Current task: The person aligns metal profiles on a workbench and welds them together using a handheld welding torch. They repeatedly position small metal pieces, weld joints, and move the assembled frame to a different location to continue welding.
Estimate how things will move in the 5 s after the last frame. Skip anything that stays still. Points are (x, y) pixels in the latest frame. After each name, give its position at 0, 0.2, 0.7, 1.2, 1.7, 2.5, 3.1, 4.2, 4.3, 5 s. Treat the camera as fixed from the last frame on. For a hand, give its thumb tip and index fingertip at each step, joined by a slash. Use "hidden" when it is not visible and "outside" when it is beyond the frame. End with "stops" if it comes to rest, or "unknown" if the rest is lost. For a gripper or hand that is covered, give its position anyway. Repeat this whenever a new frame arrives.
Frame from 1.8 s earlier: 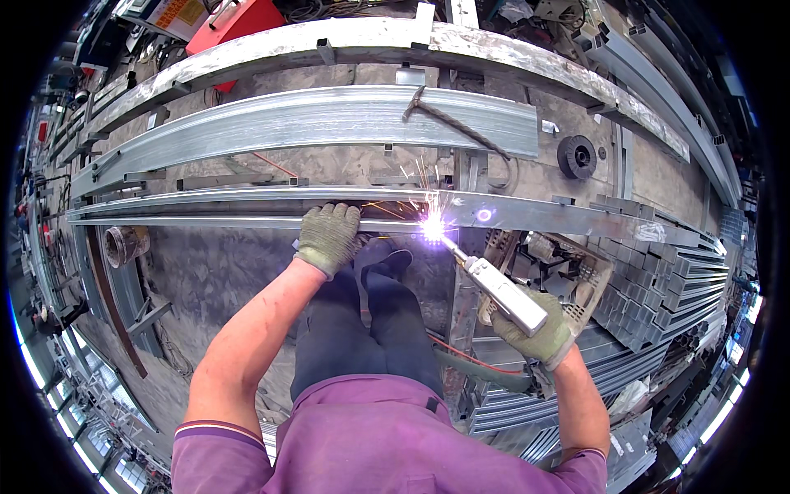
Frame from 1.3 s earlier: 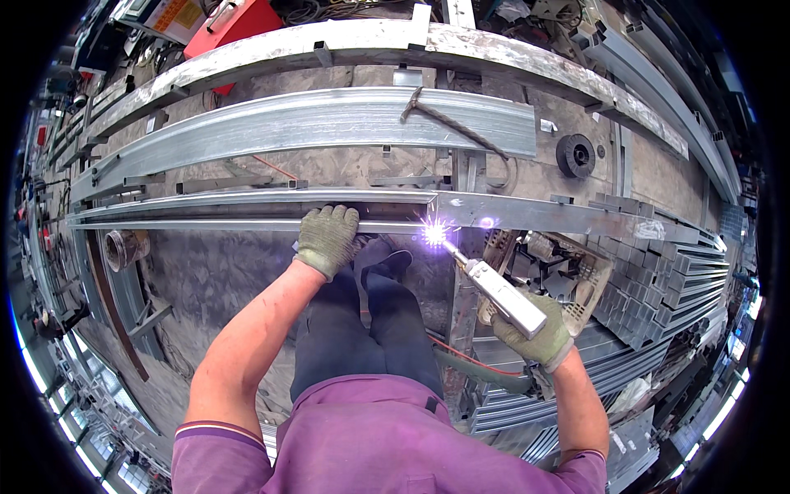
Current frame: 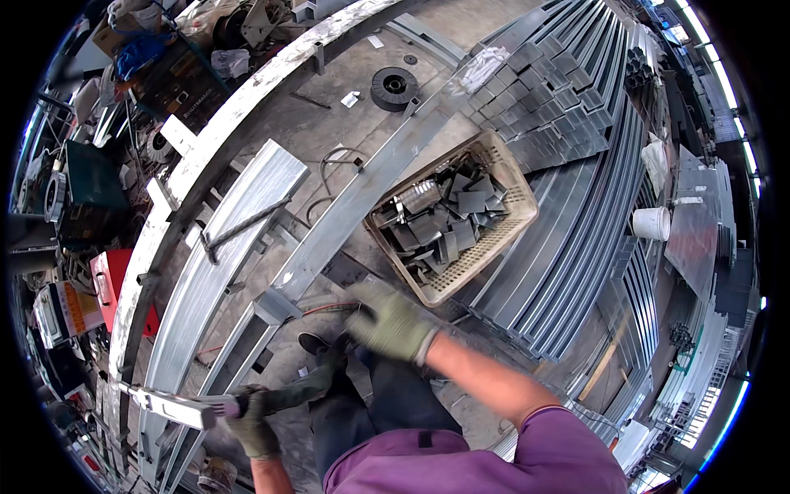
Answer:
handheld welding torch: (179, 409) (168, 387) (170, 374) (168, 373) (172, 377) (171, 366) stops
left hand: (261, 393)/(254, 389) (225, 381)/(226, 380) (210, 385)/(214, 386) (209, 384)/(213, 387) (212, 385)/(215, 387) (214, 380)/(215, 382) (217, 379)/(217, 382) (216, 382)/(223, 384) (217, 380)/(223, 382) (219, 377)/(219, 378)
right hand: (353, 323)/(353, 295) (444, 252)/(453, 247) (442, 251)/(453, 252) (425, 235)/(453, 216) (415, 230)/(443, 231) (402, 240)/(412, 241) (402, 238)/(417, 239) (399, 246)/(411, 252) (398, 244)/(409, 249) (421, 244)/(424, 238)

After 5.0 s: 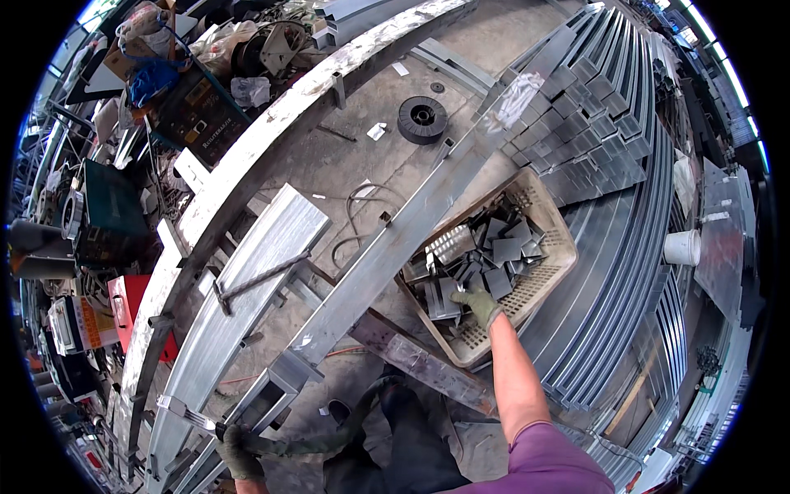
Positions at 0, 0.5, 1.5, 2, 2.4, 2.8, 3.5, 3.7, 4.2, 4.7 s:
handheld welding torch: (185, 414) (186, 413) (195, 402) (204, 486) outside outside outside outside stops
bunch of short metal channel pieces: (444, 299) (443, 301) (405, 370) outside outside outside outside stops
left hand: (233, 427)/(233, 426) (230, 427)/(233, 428) (253, 414)/(259, 415) outside/(234, 491) outside outside outside outside stops
right hand: (452, 295)/(455, 286) (450, 296)/(450, 291) (459, 349)/(456, 322) (205, 466)/(174, 456) (163, 486)/(143, 471) (138, 474)/(137, 471) (139, 471)/(140, 468) (141, 472)/(142, 468) (145, 468)/(146, 464) (147, 478)/(146, 465)

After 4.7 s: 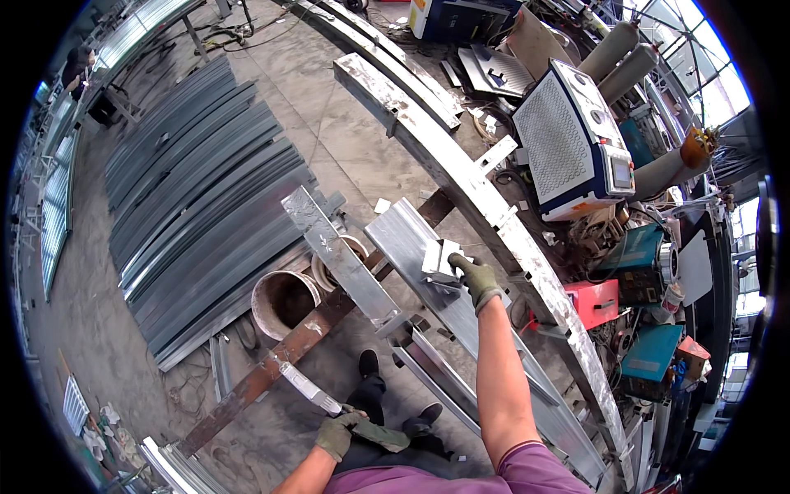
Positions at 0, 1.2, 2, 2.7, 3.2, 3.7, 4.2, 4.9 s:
handheld welding torch: (309, 389) (323, 374) (313, 373) (314, 371) (308, 372) (307, 371) (311, 377) (308, 380)
bunch of short metal channel pieces: (441, 262) (408, 237) stops
short metal channel piece: hidden (443, 264) (477, 299) (480, 312) (482, 322) (482, 322) hidden hidden
short metal channel piece: hidden hidden (444, 267) (442, 268) (496, 293) (493, 338) (487, 335) (477, 329)
short metal channel piece: hidden hidden (426, 260) (426, 260) (426, 260) (426, 260) (430, 258) (440, 252)
right hand: (451, 259)/(463, 258) (449, 249)/(469, 246) (491, 299)/(496, 286) (452, 275)/(459, 278) (498, 302)/(502, 303) (484, 346)/(492, 348) (426, 266)/(432, 274) (454, 258)/(456, 256)

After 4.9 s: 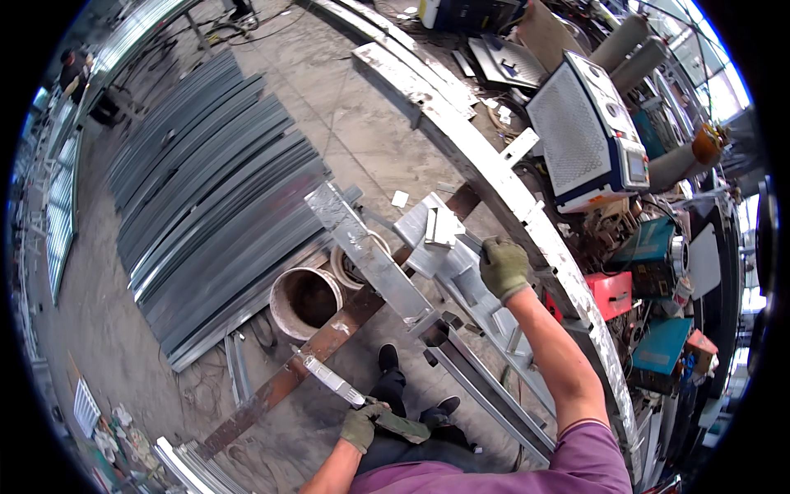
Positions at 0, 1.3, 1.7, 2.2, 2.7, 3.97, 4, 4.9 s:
handheld welding torch: (333, 380) (333, 386) (329, 387) (332, 387) (326, 386) (345, 377) (347, 376) (364, 360)
short metal channel piece: (470, 248) (469, 269) (460, 257) (458, 257) (442, 262) (464, 312) (466, 314) (437, 333)
left hand: (378, 406)/(376, 403) (378, 410)/(373, 406) (376, 411)/(371, 406) (377, 411)/(372, 407) (373, 412)/(368, 407) (397, 409)/(392, 402) (400, 410)/(394, 402) (412, 401)/(405, 396)
right hand: (483, 254)/(485, 251) (485, 277)/(480, 269) (474, 273)/(474, 266) (453, 276)/(471, 240) (434, 279)/(444, 243) (490, 304)/(476, 271) (489, 307)/(477, 278) (463, 333)/(442, 329)

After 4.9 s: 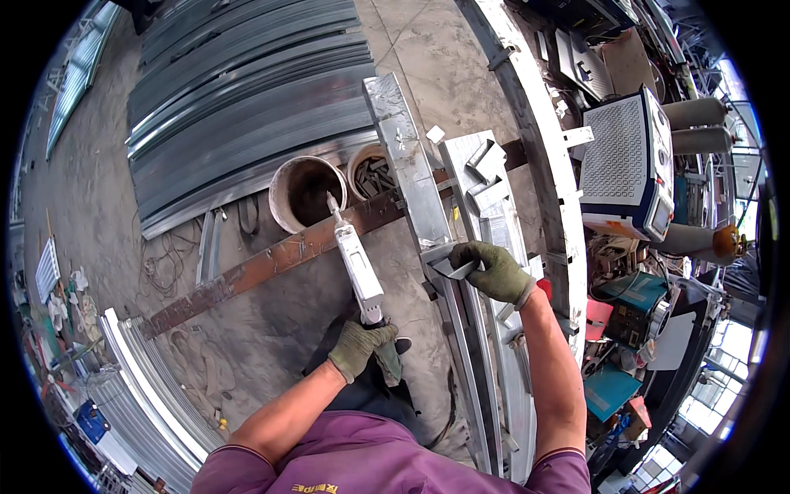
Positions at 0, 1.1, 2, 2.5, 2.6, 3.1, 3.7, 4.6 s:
handheld welding torch: (358, 269) (363, 264) (414, 219) (392, 205) (389, 208) (405, 211) (410, 209) (362, 232)
metal-handled hammer: hidden hidden hidden (509, 352) (513, 349) (510, 284) (485, 275) (522, 324)
left hand: (393, 332)/(388, 324) (399, 324)/(393, 319) (438, 291)/(440, 277) (427, 282)/(426, 275) (424, 284)/(424, 274) (435, 281)/(430, 275) (438, 278)/(439, 265) (413, 295)/(413, 278)
right hand: (473, 276)/(455, 264) (463, 279)/(448, 265) (513, 334)/(526, 321) (513, 362)/(519, 356) (516, 362)/(522, 357) (523, 319)/(531, 295) (499, 302)/(503, 282) (522, 347)/(529, 341)

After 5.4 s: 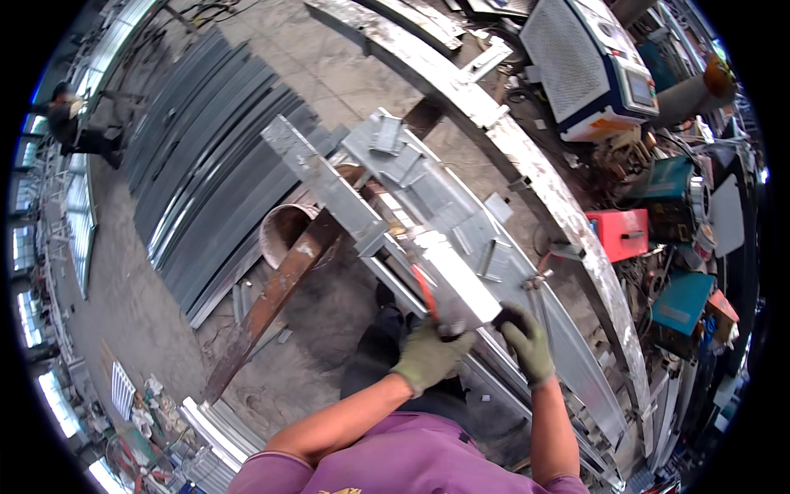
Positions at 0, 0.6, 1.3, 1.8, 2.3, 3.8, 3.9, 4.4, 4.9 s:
handheld welding torch: (453, 277) (508, 296) (499, 334) (500, 331) (507, 318) (507, 313) (507, 312) (497, 324) (502, 320)
left hand: (471, 340)/(461, 334) (388, 272)/(365, 240) (386, 269)/(372, 236) (390, 268)/(377, 238) (396, 268)/(378, 238) (389, 264)/(379, 234) (389, 265)/(379, 234) (390, 271)/(372, 240) (399, 269)/(377, 237)
right hand: (505, 327)/(509, 305) (468, 323)/(476, 315) (448, 342)/(457, 333) (451, 339)/(460, 331) (456, 333)/(464, 325) stops

